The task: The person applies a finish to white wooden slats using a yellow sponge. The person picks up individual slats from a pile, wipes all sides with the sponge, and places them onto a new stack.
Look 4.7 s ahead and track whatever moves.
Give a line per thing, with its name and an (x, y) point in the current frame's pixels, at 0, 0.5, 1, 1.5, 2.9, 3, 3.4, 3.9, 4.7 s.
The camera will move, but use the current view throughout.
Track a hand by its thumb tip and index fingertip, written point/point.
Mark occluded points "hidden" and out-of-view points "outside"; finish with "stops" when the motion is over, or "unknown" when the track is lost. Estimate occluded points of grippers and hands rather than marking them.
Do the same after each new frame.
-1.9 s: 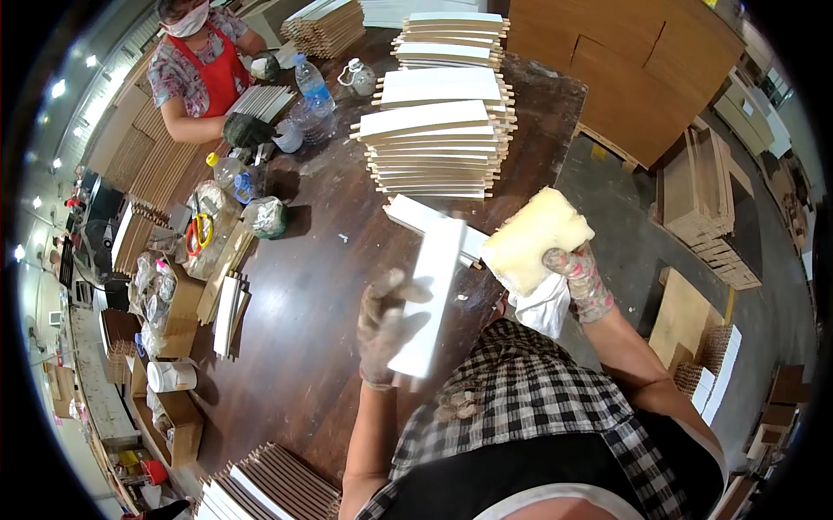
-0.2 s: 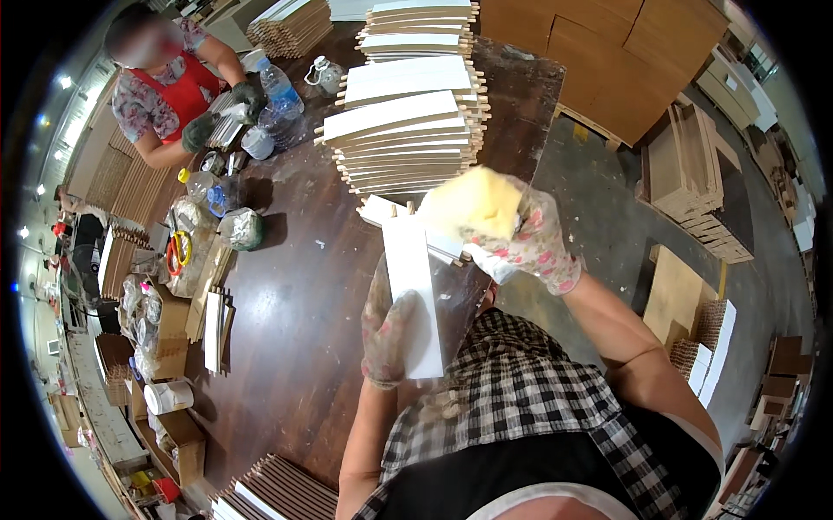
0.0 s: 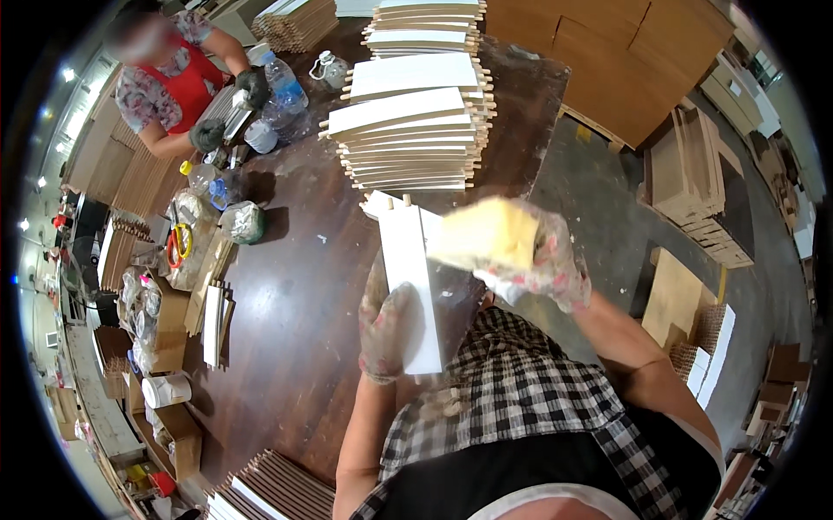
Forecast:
yellow sponge: (484, 235) (465, 268) (473, 315) (442, 334) (495, 179) (421, 195) (420, 202) (470, 171) (465, 224)
white cloth: (501, 286) (491, 311) hidden hidden (488, 274) (432, 286) (441, 303) (489, 258) (490, 287)
white wooden slat: (410, 289) (385, 274) (354, 275) (320, 276) (361, 271) (384, 274) (372, 274) (349, 271) (388, 248)
left hand: (407, 288)/(390, 257) (364, 266)/(369, 242) (339, 268)/(339, 251) (305, 274)/(305, 252) (324, 263)/(348, 236) (344, 261)/(368, 233) (337, 260)/(364, 240) (319, 277)/(317, 248) (361, 298)/(342, 295)
right hand: (489, 272)/(488, 207) (474, 307)/(471, 238) (496, 347)/(473, 287) (457, 364)/(442, 302) (532, 210)/(505, 178) (466, 239)/(440, 180) (450, 250)/(416, 208) (495, 170)/(460, 165) (485, 227)/(465, 229)

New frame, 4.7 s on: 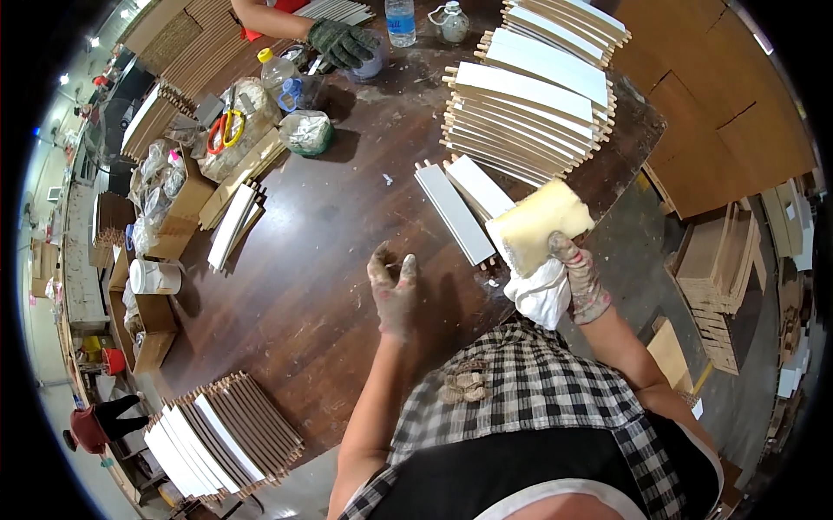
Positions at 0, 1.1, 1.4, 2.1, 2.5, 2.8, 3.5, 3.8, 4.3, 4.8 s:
yellow sponge: (540, 225) (543, 232) (508, 284) (498, 161) (499, 337) (575, 205) (461, 186) (505, 150) (482, 266) (592, 229)
white cloth: (539, 292) (545, 291) (540, 275) (521, 225) (533, 259) (541, 286) (516, 305) (504, 314) (480, 330) (564, 309)
white wooden slat: (456, 214) (410, 224) (413, 238) (428, 256) (403, 222) (423, 226) (458, 265) (482, 262) (454, 209) (436, 263)
left hand: (410, 254)/(389, 243) (409, 237)/(399, 209) (408, 252)/(384, 215) (418, 266)/(398, 227) (391, 231)/(378, 202) (415, 236)/(414, 206) (436, 251)/(461, 218) (474, 266)/(476, 224) (423, 255)/(437, 229) (424, 281)/(427, 278)
right hand: (559, 236)/(537, 229) (552, 250)/(556, 206) (524, 317)/(517, 251) (500, 203)/(512, 136) (516, 359)/(502, 303) (608, 260)/(587, 207) (441, 220)/(483, 149) (511, 190)/(536, 124) (505, 328)/(501, 227) (597, 259)/(600, 225)

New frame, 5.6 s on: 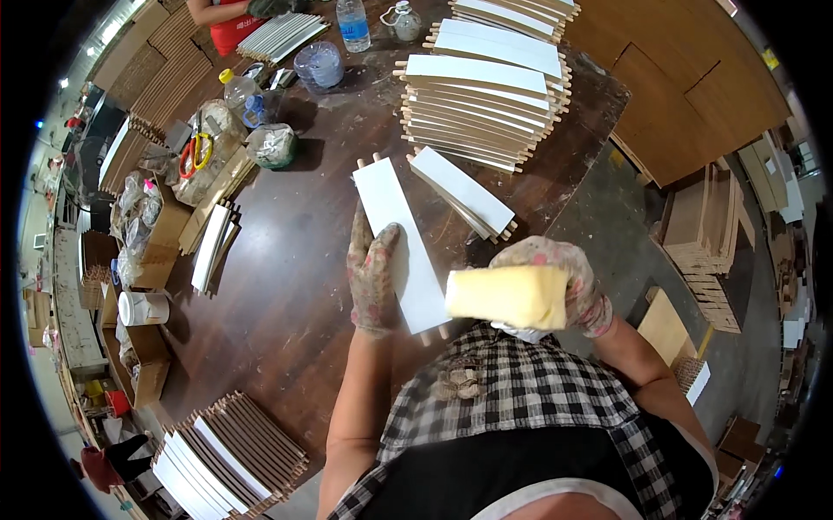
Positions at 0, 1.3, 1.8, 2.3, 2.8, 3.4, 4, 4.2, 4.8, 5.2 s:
yellow sponge: (506, 295) (532, 247) (467, 84) (396, 298) (406, 218) (411, 198) (511, 182) (538, 206) (596, 206) (566, 206)
white cloth: (523, 331) (536, 310) (457, 165) (424, 356) (447, 284) (446, 272) (503, 260) (529, 274) (583, 259) (563, 257)
white wooden slat: (402, 246) (387, 224) (436, 270) (349, 247) (263, 392) (223, 459) stops
white wooden slat: (463, 188) (463, 188) (463, 188) (463, 188) (463, 188) (463, 188) (463, 188) (463, 188) (478, 185) (451, 211)
left hand: (394, 231)/(382, 201) (368, 200)/(364, 175) (437, 255)/(427, 225) (347, 241)/(340, 226) (274, 374)/(234, 380) (224, 409)/(197, 402) (495, 277)/(493, 252) (515, 282)/(511, 258) (457, 207)/(480, 179) (400, 206)/(419, 199)
right hand: (542, 338)/(523, 265) (533, 277)/(533, 222) (463, 123)/(482, 75) (418, 332)/(399, 260) (445, 212)/(416, 233) (443, 204)/(415, 205) (537, 187)/(491, 179) (550, 216)/(520, 200) (604, 216)/(591, 199) (569, 228)/(569, 192)

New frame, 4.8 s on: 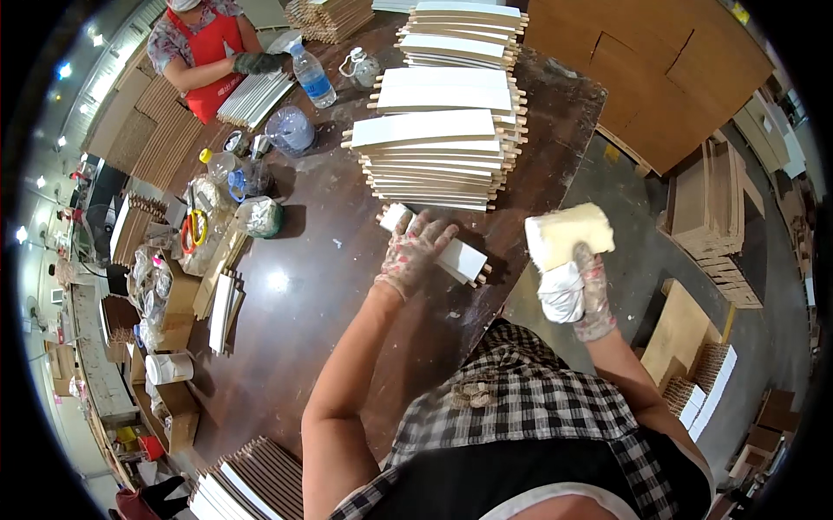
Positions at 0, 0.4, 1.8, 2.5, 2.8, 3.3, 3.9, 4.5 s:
yellow sponge: (569, 235) (529, 248) (477, 315) (406, 310) (377, 182) (376, 337) (500, 264) (444, 328)
white cloth: (561, 292) (531, 300) (491, 358) (417, 369) (400, 241) (446, 284) (500, 334) hidden
white wooden slat: (436, 244) (405, 282) (349, 292) (376, 312) (421, 325) (367, 274) (394, 318) (382, 317)
left hand: (433, 255)/(451, 226) (371, 272)/(391, 259) (321, 278)/(339, 263) (341, 294)/(373, 265) (391, 292)/(422, 276) (356, 299)/(369, 283) (366, 323)/(377, 309) (382, 327)/(368, 296)
right hand: (577, 246)/(565, 227) (533, 272)/(533, 231) (501, 341)/(480, 288) (426, 364)/(412, 299) (373, 219)/(387, 159) (388, 368)/(369, 302) (505, 288)/(502, 252) (468, 345)/(443, 294)

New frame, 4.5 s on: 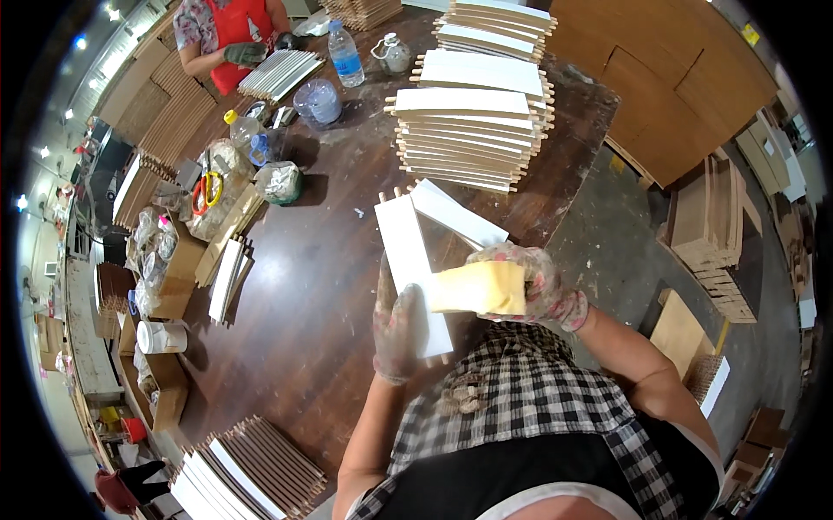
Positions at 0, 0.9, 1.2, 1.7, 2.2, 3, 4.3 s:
yellow sponge: (478, 289) (488, 341) (493, 212) (481, 104) (398, 366) (403, 255) (586, 160)
white cloth: hidden hidden (497, 290) (483, 167) (472, 221) (456, 291) (589, 221)
white wooden slat: (414, 276) (384, 252) (424, 253) (447, 285) (469, 266) (325, 371) (240, 482)
white wooden slat: (458, 214) (458, 214) (458, 214) (458, 214) (458, 214) (458, 214) (468, 199)
left hand: (412, 288)/(396, 259) (375, 257)/(362, 235) (394, 247)/(418, 224) (417, 276)/(446, 263) (416, 258)/(430, 239) (327, 360)/(302, 358) (445, 233)/(450, 203)
right hand: (501, 307)/(478, 254) (504, 341)/(493, 289) (504, 258)/(496, 203) (484, 130)/(486, 91) (412, 389)/(390, 338) (425, 272)/(401, 251) (593, 179)/(591, 155)

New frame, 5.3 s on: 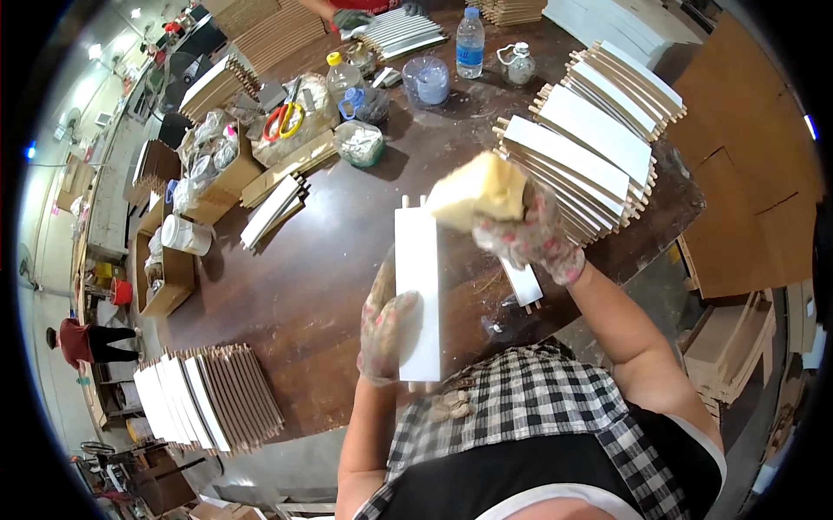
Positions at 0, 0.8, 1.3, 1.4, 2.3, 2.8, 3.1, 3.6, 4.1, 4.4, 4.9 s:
yellow sponge: (476, 192) (481, 291) (488, 206) (495, 194) (487, 119) (483, 233) (538, 206) (482, 263) (457, 312) (453, 291) (465, 200)
white cloth: (512, 253) (497, 332) (519, 274) (527, 267) (480, 188) (483, 311) (529, 278) (499, 315) (496, 294) (493, 277) (489, 254)
white wooden slat: (418, 294) (351, 273) (402, 316) (402, 318) (437, 310) (388, 249) (392, 279) (369, 284) (363, 296) (373, 298) (393, 302)
left hand: (409, 295)/(404, 257) (356, 256)/(355, 227) (394, 306)/(381, 254) (394, 310)/(381, 259) (405, 273)/(437, 264) (381, 236)/(399, 220) (392, 267)/(399, 257) (387, 270)/(327, 238) (383, 256)/(370, 230) (392, 265)/(378, 234) (399, 286)/(385, 247)
right hand: (480, 227)/(485, 175) (495, 324)/(481, 265) (490, 250)/(499, 177) (495, 242)/(501, 175) (470, 166)/(479, 118) (541, 270)/(488, 258) (544, 229)/(535, 211) (498, 300)/(490, 242) (476, 349)/(457, 298) (468, 317)/(453, 259) (466, 228)/(473, 179)

